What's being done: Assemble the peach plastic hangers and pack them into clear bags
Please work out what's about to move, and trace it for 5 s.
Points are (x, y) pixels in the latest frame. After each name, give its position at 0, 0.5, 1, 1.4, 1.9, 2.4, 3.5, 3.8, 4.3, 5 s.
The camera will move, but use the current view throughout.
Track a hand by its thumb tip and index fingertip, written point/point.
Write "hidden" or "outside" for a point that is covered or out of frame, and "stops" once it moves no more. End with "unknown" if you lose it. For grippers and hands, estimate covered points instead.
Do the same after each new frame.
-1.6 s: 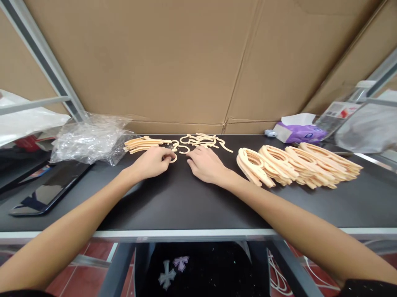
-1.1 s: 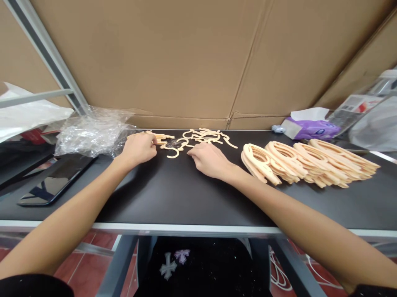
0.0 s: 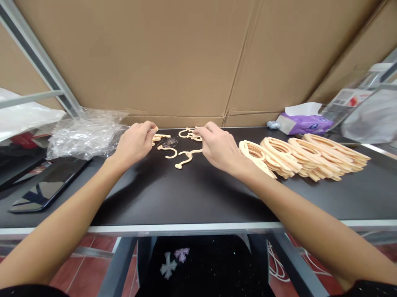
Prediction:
peach plastic hanger hook: hidden hidden (184, 142) (188, 136) (192, 135) (195, 141) (194, 146) stops
peach plastic hanger arm: (152, 132) (175, 151) (171, 148) (174, 149) (164, 143) (174, 151) stops
left hand: (154, 131)/(155, 131) (185, 154)/(180, 157) (186, 154)/(180, 157) (189, 156)/(183, 162) (173, 140)/(176, 136) (179, 149)/(177, 143) (178, 158)/(176, 153) stops
right hand: (207, 137)/(195, 134) (201, 136)/(187, 133) (180, 140)/(181, 138) (178, 150)/(182, 145) (185, 146)/(186, 145) (190, 150)/(188, 149) (193, 159)/(195, 152) stops

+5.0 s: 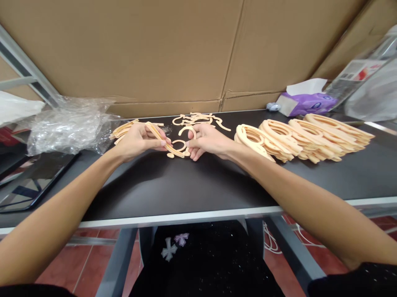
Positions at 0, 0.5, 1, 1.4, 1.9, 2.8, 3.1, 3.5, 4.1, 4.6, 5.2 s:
peach plastic hanger hook: (189, 133) (187, 135) (184, 136) (181, 137) (182, 133) (191, 123) (192, 123) (186, 124) (184, 121) (172, 114) (173, 110)
peach plastic hanger arm: (164, 142) (163, 141) (161, 141) (161, 141) (160, 139) (160, 148) (159, 149) (162, 153) (165, 154) (155, 146) (154, 144)
peach plastic hanger arm: hidden hidden hidden hidden hidden (141, 130) (142, 129) (170, 134) (180, 150) (178, 138) (186, 130)
left hand: (170, 146)/(165, 140) (169, 146)/(165, 140) (169, 145)/(164, 140) (170, 144)/(164, 140) (162, 136)/(161, 128) (145, 135)/(142, 136) (146, 132)/(142, 131) (170, 137)/(170, 140) (178, 152)/(177, 158) (175, 143)/(173, 148) (178, 143)/(176, 148)
right hand: (186, 148)/(190, 138) (186, 146)/(188, 139) (184, 146)/(188, 142) (183, 147)/(186, 144) (184, 142)/(186, 140) (184, 134)/(189, 129) (185, 134)/(189, 129) (181, 136)/(185, 132) (177, 132)/(180, 129) (174, 129)/(182, 133) (167, 134)/(177, 137)

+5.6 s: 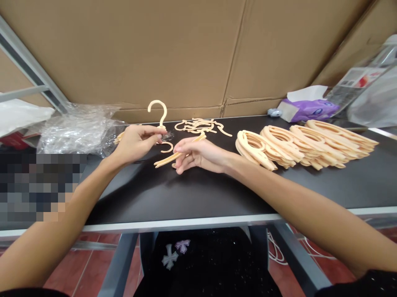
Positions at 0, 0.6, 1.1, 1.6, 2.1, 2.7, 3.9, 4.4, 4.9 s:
peach plastic hanger hook: (159, 111) (171, 123) (164, 128) (183, 149) (179, 145) (178, 145) (173, 146) (174, 149) (175, 149)
peach plastic hanger arm: (140, 142) (151, 153) (147, 160) (153, 165) (150, 162) (152, 161) (153, 160) (158, 155) (159, 155)
peach plastic hanger arm: (179, 153) (190, 141) (202, 133) (200, 137) (199, 140) (201, 140) (201, 140) (201, 142) (201, 143)
left hand: (166, 137)/(167, 134) (173, 146)/(171, 144) (170, 152)/(168, 152) (173, 166)/(173, 165) (173, 161)/(173, 160) (173, 160)/(173, 160) (171, 159)/(173, 160) (173, 158)/(177, 159) (172, 157)/(177, 159)
right hand: (175, 150)/(175, 151) (179, 144)/(177, 147) (182, 137)/(184, 139) (187, 148)/(187, 145) (184, 154)/(184, 152) (184, 154)/(184, 152) (185, 152)/(183, 150) (187, 153)/(183, 154) (188, 153)/(184, 155)

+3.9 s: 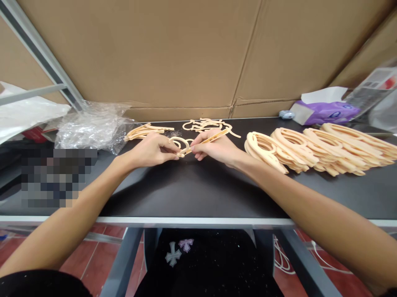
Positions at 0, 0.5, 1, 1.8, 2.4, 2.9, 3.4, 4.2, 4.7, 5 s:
peach plastic hanger hook: (181, 144) (182, 148) (183, 148) (176, 134) (175, 112) (163, 102) (161, 100) (154, 97) (162, 113) (158, 131)
peach plastic hanger arm: (161, 158) (167, 153) (167, 153) (164, 149) (156, 136) (147, 131) (146, 128) (141, 125) (145, 140) (141, 162)
peach plastic hanger arm: (210, 139) (209, 142) (209, 143) (209, 137) (195, 142) (190, 131) (188, 130) (182, 125) (184, 140) (182, 147)
small peach hanger extension piece: hidden hidden hidden hidden hidden hidden hidden (203, 129) (204, 135) (203, 141)
left hand: (179, 157)/(180, 158) (181, 156)/(184, 158) (180, 156)/(185, 158) (181, 148)/(180, 151) (179, 138)/(178, 135) (171, 126)/(169, 126) (168, 123)/(167, 123) (160, 121)/(159, 117) (161, 131)/(168, 130) (160, 144)/(165, 144)
right hand: (192, 151)/(191, 149) (194, 152)/(191, 153) (196, 152)/(191, 154) (191, 145)/(193, 144) (199, 128)/(199, 124) (208, 135)/(206, 130) (207, 144)/(205, 147) (208, 136)/(202, 128) (212, 133)/(205, 140) (212, 144)/(208, 150)

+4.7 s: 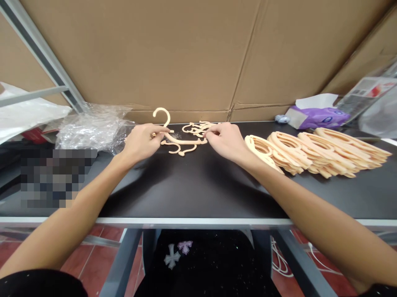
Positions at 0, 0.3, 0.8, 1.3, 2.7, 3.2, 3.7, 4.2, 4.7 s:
peach plastic hanger hook: (163, 116) (159, 133) (152, 133) (144, 132) (133, 136) (143, 133) (144, 134) (147, 132) (149, 131)
peach plastic hanger arm: (146, 142) (142, 163) (140, 161) (127, 164) (124, 154) (125, 158) (127, 155) stops
peach plastic hanger arm: (184, 142) (182, 149) (184, 149) (178, 144) (176, 152) (178, 162) stops
small peach hanger extension piece: (203, 138) (202, 143) (204, 143) (199, 133) (194, 155) (194, 158) stops
peach plastic hanger hook: (189, 148) (189, 148) (189, 148) (189, 148) (183, 141) (177, 134) stops
left hand: (162, 133)/(168, 132) (160, 146)/(166, 146) (181, 150)/(183, 152) (172, 147)/(179, 144) (168, 154)/(172, 156) (172, 161)/(174, 165) (175, 160)/(176, 167) (177, 160)/(177, 166) (180, 159)/(177, 166)
right hand: (211, 136)/(204, 143) (211, 146)/(207, 152) (205, 147)/(199, 147) (205, 131)/(196, 133) (198, 152)/(194, 155) (198, 156)/(194, 158) (197, 159)/(196, 161) (199, 158)/(196, 161) (201, 157)/(196, 161)

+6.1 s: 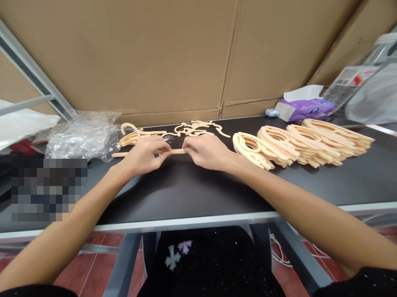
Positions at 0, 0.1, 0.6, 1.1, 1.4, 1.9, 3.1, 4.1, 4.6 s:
peach plastic hanger hook: (130, 130) (131, 118) (137, 82) (73, 39) (119, 75) (175, 128) (146, 113) (156, 114) (155, 114)
peach plastic hanger arm: (123, 154) (125, 150) (93, 117) (46, 143) (141, 163) (200, 149) (180, 137) (178, 146) (177, 148)
peach plastic hanger arm: (169, 152) (166, 146) (157, 130) (119, 129) (136, 138) (149, 145) (125, 146) (132, 151) (133, 148)
small peach hanger extension piece: (187, 151) (186, 146) (188, 141) (156, 131) (137, 140) (118, 151) (96, 152) (101, 160) (104, 155)
small peach hanger extension piece: hidden hidden hidden hidden hidden hidden (204, 119) (188, 141) (186, 143)
left hand: (169, 152)/(169, 155) (167, 146)/(169, 148) (150, 122)/(159, 119) (109, 101)/(123, 104) (142, 119)/(145, 119) (170, 145)/(167, 137) (154, 134)/(149, 134) (160, 139)/(157, 136) (160, 139)/(156, 136)
right hand: (190, 149)/(185, 153) (189, 144)/(185, 148) (184, 140)/(185, 141) (196, 139)/(193, 135) (189, 146)/(191, 139) (196, 143)/(195, 144) (191, 113)/(197, 122) (187, 147)/(189, 150) (185, 149)/(188, 153)

